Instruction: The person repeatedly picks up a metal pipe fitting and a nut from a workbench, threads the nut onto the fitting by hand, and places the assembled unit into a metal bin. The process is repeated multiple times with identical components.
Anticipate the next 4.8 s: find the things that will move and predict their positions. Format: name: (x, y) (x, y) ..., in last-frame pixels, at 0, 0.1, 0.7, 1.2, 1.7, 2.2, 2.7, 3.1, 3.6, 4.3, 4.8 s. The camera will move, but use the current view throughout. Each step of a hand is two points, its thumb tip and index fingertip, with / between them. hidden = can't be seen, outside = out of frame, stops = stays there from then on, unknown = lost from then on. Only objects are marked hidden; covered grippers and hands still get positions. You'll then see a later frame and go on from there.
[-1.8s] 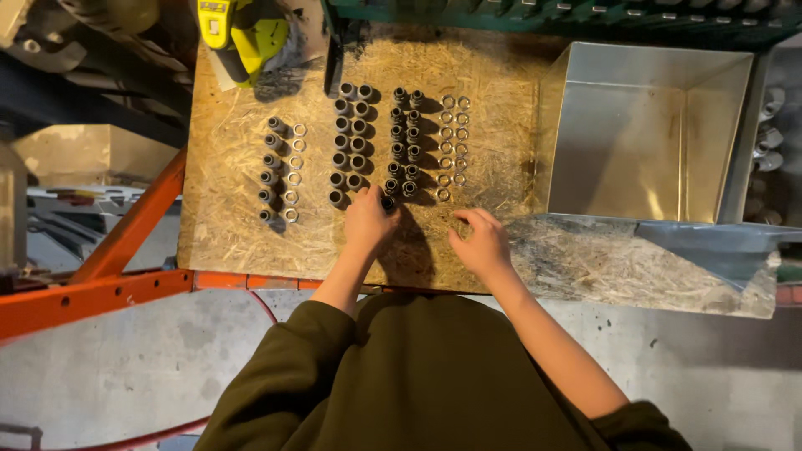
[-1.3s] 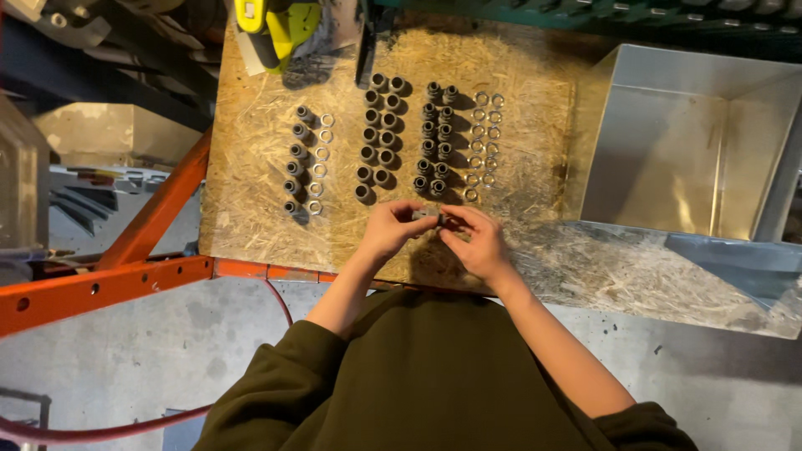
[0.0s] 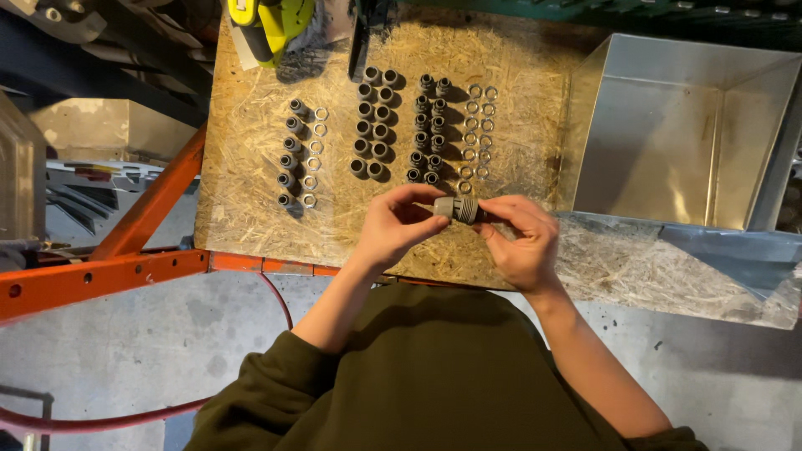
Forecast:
grey threaded fitting body: (467, 210) (470, 213) (479, 219) (479, 217) (479, 215) (481, 216) (475, 217) (474, 216) (476, 218) stops
grey domed cap nut: (444, 208) (448, 209) (463, 220) (461, 215) (464, 215) (465, 219) (458, 216) (458, 218) (459, 222) (460, 227) (466, 223)
left hand: (449, 222)/(441, 194) (453, 221)/(445, 195) (469, 234)/(467, 204) (464, 224)/(461, 195) (466, 219)/(466, 200) (467, 231)/(471, 205) (464, 225)/(461, 192) (459, 225)/(459, 196) (465, 232)/(465, 207) (471, 238)/(466, 209) (473, 235)/(471, 207)

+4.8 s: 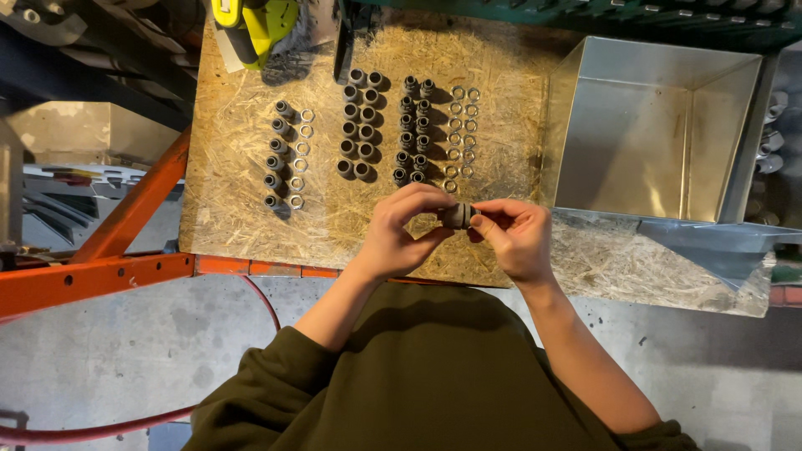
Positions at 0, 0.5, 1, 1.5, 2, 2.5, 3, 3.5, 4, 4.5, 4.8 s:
grey threaded fitting body: (466, 215) (466, 216) (464, 217) (463, 218) (462, 219) (460, 221) (459, 222) (443, 215) (404, 210) (407, 210) (425, 209)
grey domed cap nut: (452, 217) (452, 216) (451, 216) (449, 217) (447, 218) (446, 220) (445, 221) (429, 215) (391, 211) (393, 211) (412, 210)
thin silver lock nut: (450, 187) (450, 187) (450, 187) (450, 187) (450, 187) (450, 187) (450, 187) (450, 187) (443, 186) (447, 191) (441, 208)
left hand: (460, 229)/(457, 201) (459, 231)/(455, 202) (457, 231)/(453, 201) (458, 230)/(452, 204) (457, 230)/(452, 205) (454, 228)/(451, 203) (452, 228)/(451, 205) (437, 222)/(435, 199) (392, 215)/(388, 203) (397, 216)/(392, 204) (418, 213)/(413, 198)
right hand: (468, 216)/(470, 211) (466, 217)/(470, 213) (463, 216)/(468, 215) (463, 217)/(465, 217) (462, 218)/(464, 217) (459, 221)/(463, 220) (457, 223)/(462, 220) (450, 226)/(458, 206) (443, 193)/(445, 189) (440, 196)/(446, 196) (444, 215)/(451, 210)

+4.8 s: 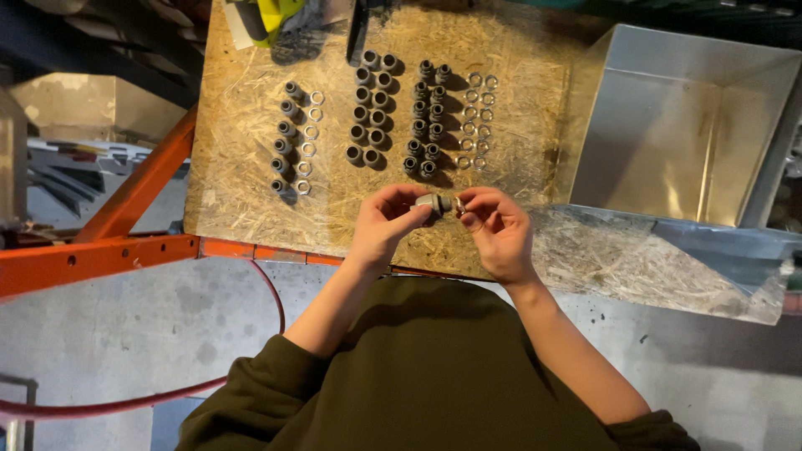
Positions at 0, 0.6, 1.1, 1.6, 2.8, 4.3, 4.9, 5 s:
grey threaded fitting body: (440, 204) (463, 213) (463, 216) stops
grey domed cap nut: (426, 204) (450, 211) (450, 214) stops
thin silver lock nut: (459, 205) (476, 217) (472, 219) (478, 220) stops
left hand: (433, 208)/(427, 192) (457, 212)/(455, 203) (456, 213)/(454, 205) (460, 222)/(456, 204) stops
right hand: (460, 211)/(467, 206) (475, 223)/(477, 205) (469, 226)/(473, 214) (478, 219)/(473, 218) (471, 231)/(476, 208) (474, 231)/(478, 214) (481, 227)/(481, 216) (481, 226)/(481, 216)

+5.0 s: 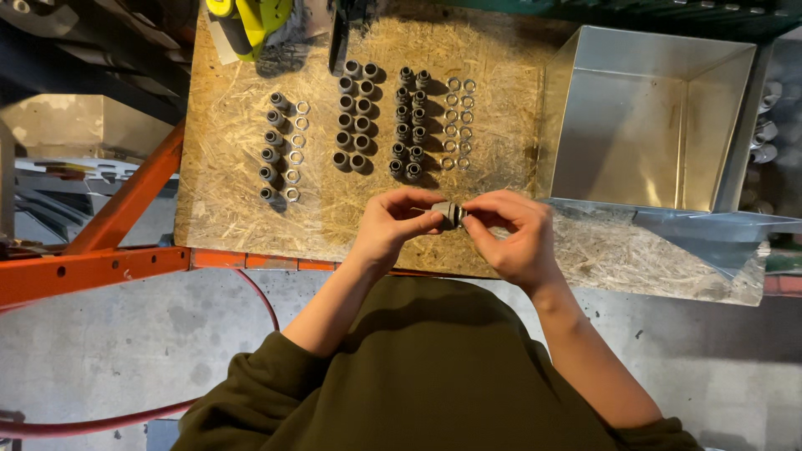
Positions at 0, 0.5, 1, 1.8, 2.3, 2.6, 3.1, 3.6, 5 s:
grey threaded fitting body: (452, 214) (453, 213) (456, 215) (461, 213) (462, 217) (463, 217) (464, 219) (466, 219) (473, 217)
grey domed cap nut: (440, 213) (441, 212) (443, 214) (447, 213) (449, 216) (450, 215) (450, 219) (452, 219) (463, 215)
left hand: (443, 216)/(439, 199) (446, 219)/(441, 200) (447, 220)/(441, 199) (457, 222)/(447, 198) (461, 225)/(451, 200) (461, 227)/(451, 202) (460, 227)/(450, 202) (460, 228)/(451, 202) (465, 227)/(459, 194)

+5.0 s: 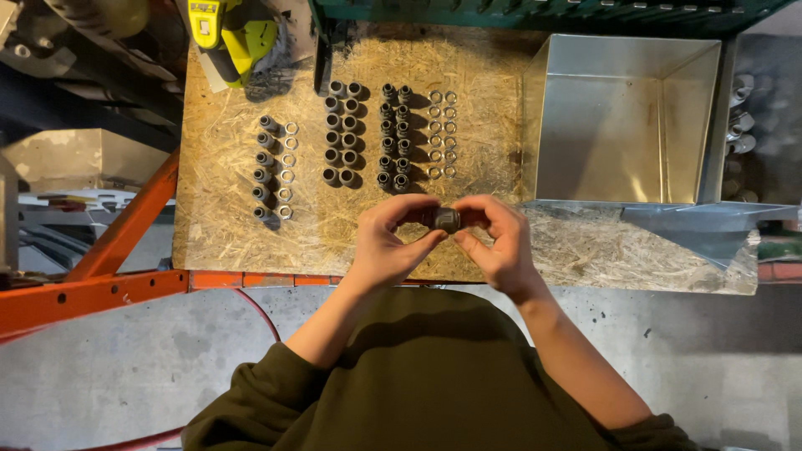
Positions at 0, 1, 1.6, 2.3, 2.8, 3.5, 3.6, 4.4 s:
grey threaded fitting body: (452, 220) (655, 107) (647, 80) stops
grey domed cap nut: (442, 219) (640, 112) (636, 88) (648, 74) stops
grey threaded fitting body: (383, 179) (383, 179) (383, 179) (383, 179) (383, 179) (383, 188) (389, 197) (422, 195)
left hand: (447, 231)/(439, 200) (483, 183)/(482, 174) (465, 224)/(478, 201) (431, 230)/(437, 217) (380, 195)/(373, 176) (378, 194)/(373, 185) (380, 204)/(374, 191) (334, 182)/(324, 172)
right hand: (451, 228)/(452, 202) (628, 119)/(647, 113) (626, 87)/(643, 84) (519, 183)/(532, 160) (417, 202)/(417, 182) (405, 207)/(403, 182) (393, 210)/(393, 182) (422, 210)/(431, 186)

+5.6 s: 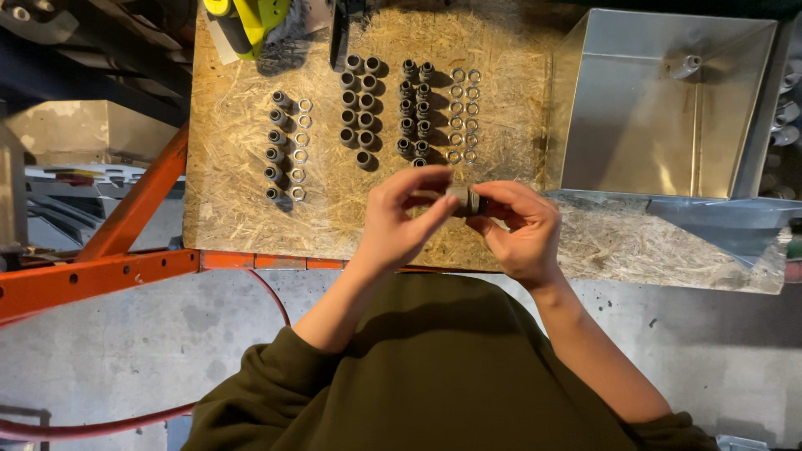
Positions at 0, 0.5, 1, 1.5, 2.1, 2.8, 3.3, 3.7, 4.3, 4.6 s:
left hand: (459, 203)/(458, 185) (456, 202)/(456, 183) (460, 216)/(459, 190) (460, 217)/(461, 190) (461, 216)/(460, 189) (458, 218)/(455, 191) (461, 221)/(456, 194) stops
right hand: (465, 214)/(477, 187) (467, 215)/(478, 190) (471, 219)/(480, 189) (471, 219)/(479, 192) (474, 214)/(481, 192) (471, 213)/(477, 196) (479, 215)/(483, 205) (481, 212)/(482, 214) (470, 223)/(473, 197) (468, 212)/(475, 215)

